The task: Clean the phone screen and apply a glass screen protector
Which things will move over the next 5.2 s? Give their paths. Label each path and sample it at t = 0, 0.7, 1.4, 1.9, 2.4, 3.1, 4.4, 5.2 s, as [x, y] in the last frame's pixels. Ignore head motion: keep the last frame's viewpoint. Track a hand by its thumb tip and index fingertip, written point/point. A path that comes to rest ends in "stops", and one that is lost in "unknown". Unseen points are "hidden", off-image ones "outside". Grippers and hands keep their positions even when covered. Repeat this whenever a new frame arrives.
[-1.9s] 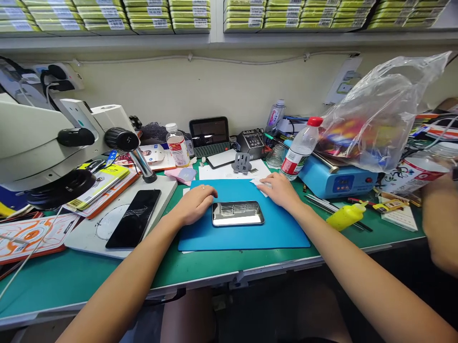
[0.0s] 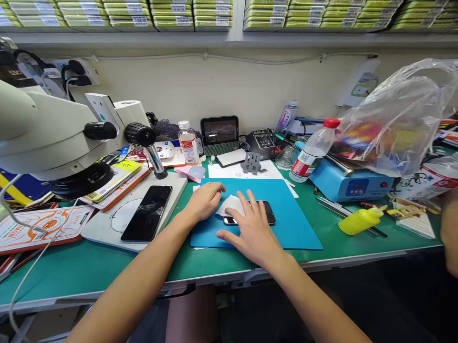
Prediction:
white cleaning wipe: [230, 207] [266, 208] [267, 208] [261, 202] [232, 200] [262, 202] [233, 211] [273, 222]
left hand: [218, 192]/[225, 193] [219, 191]/[226, 193] [220, 192]/[226, 194] [220, 191]/[226, 193] [219, 189]/[224, 190] [221, 190]/[227, 191] [224, 186]/[227, 196] [242, 228]/[245, 201]
right hand: [218, 232]/[227, 214] [252, 229]/[260, 212] [256, 227]/[260, 213] [249, 219]/[256, 205] [202, 228]/[220, 200] [237, 221]/[253, 200] [214, 250]/[222, 213] [259, 248]/[269, 221]

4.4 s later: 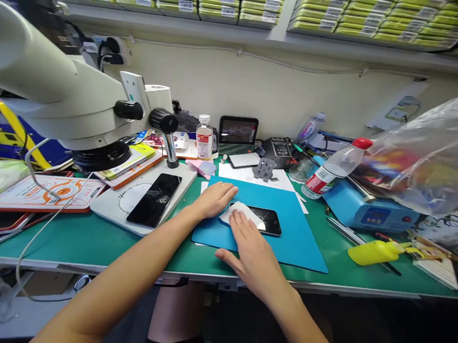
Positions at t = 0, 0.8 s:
white cleaning wipe: [240, 214] [281, 235]
left hand: [236, 188]/[236, 199] [248, 234]/[254, 207]
right hand: [216, 250]/[229, 215] [263, 258]/[275, 232]

